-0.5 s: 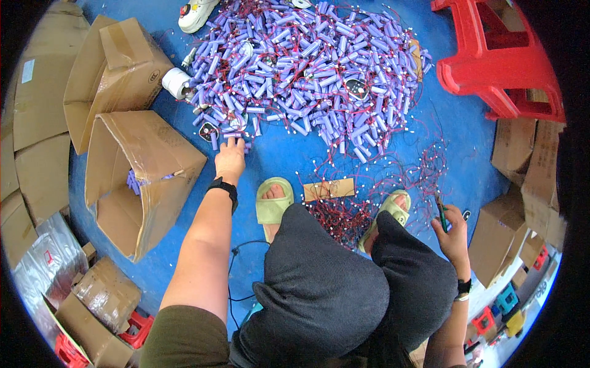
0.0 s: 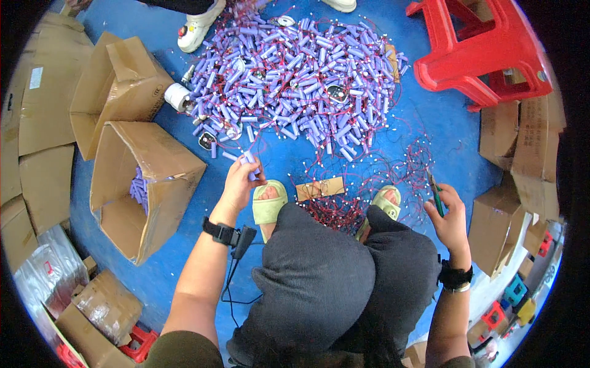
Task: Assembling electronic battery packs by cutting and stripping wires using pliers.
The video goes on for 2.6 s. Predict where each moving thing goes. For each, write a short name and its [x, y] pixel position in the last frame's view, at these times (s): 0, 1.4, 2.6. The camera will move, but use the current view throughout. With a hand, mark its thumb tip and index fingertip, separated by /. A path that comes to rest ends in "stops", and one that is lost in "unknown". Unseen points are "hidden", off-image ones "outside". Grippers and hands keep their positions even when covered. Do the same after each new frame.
green-handled cutting pliers: [436, 196] outside outside
bunch of purple batteries with red wires: [247, 164] outside outside
left hand: [255, 163]/[258, 163] outside outside
right hand: [427, 207]/[434, 201] outside outside

